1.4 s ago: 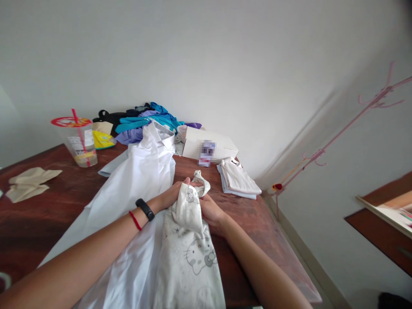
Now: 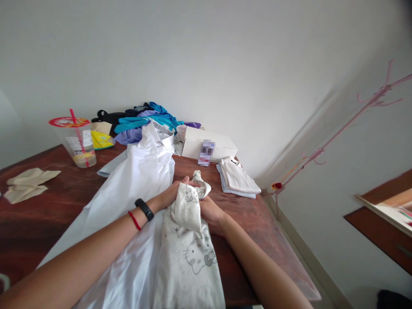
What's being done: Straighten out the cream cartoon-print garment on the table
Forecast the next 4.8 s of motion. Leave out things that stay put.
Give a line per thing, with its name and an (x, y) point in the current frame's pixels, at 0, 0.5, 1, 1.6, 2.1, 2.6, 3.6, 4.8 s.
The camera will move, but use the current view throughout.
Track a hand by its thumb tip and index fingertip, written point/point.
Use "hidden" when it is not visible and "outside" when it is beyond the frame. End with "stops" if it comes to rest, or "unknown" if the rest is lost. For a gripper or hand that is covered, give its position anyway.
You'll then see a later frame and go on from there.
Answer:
left hand: (191, 178)/(200, 189) (186, 174)/(199, 184) (198, 192)/(198, 191) (183, 172)/(182, 177) (184, 174)/(182, 180) (186, 176)/(185, 175) (194, 191)/(193, 193) (189, 188)/(189, 165)
right hand: (186, 201)/(186, 199) (199, 187)/(197, 191) unknown

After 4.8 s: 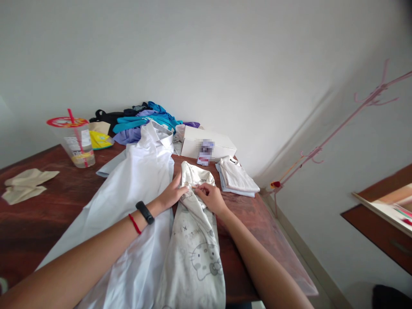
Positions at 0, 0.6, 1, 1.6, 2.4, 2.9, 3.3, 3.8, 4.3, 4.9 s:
left hand: (189, 187)/(189, 165) (190, 199)/(202, 190) (191, 198)/(198, 198) (191, 186)/(195, 175) (175, 172)/(174, 161) (207, 215)/(200, 219) (190, 184)/(184, 203) (189, 183)/(177, 200) (198, 195)/(180, 202) (201, 209)/(182, 211)
right hand: (195, 190)/(198, 193) (195, 193)/(198, 182) (196, 193)/(196, 186) (195, 192)/(197, 189) (224, 179)/(223, 178) (197, 193)/(193, 189) (200, 201)/(195, 193) (206, 184)/(205, 186) (198, 193)/(204, 198) (201, 192)/(210, 198)

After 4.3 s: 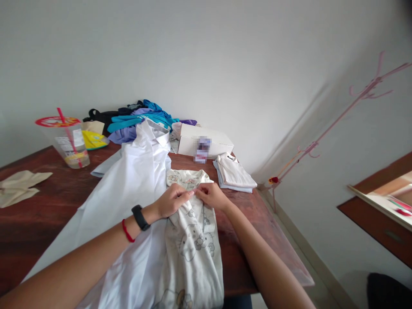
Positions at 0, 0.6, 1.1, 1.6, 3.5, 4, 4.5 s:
cream cartoon-print garment: (192, 238) (192, 237) (196, 238) (196, 237) (218, 222) (254, 236) (287, 222)
left hand: (194, 192)/(176, 200) (197, 205)/(179, 209) (196, 210)/(178, 213) (197, 214)/(194, 216) (184, 205)/(169, 205) (178, 193)/(180, 202) (182, 230)/(202, 204)
right hand: (195, 190)/(201, 195) (198, 189)/(207, 195) (238, 166)/(239, 177) (206, 175)/(206, 173) (265, 147)/(270, 144) outside unknown

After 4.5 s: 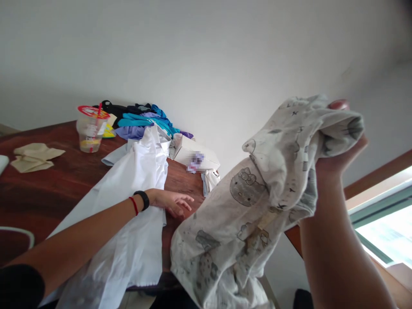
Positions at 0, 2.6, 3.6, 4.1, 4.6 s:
cream cartoon-print garment: (251, 206) (177, 236) (198, 226) (157, 212) (127, 202)
right hand: (342, 111)/(335, 113) (168, 214)/(173, 213) (208, 190)/(203, 193) (202, 192)/(200, 196) (197, 195)/(195, 198)

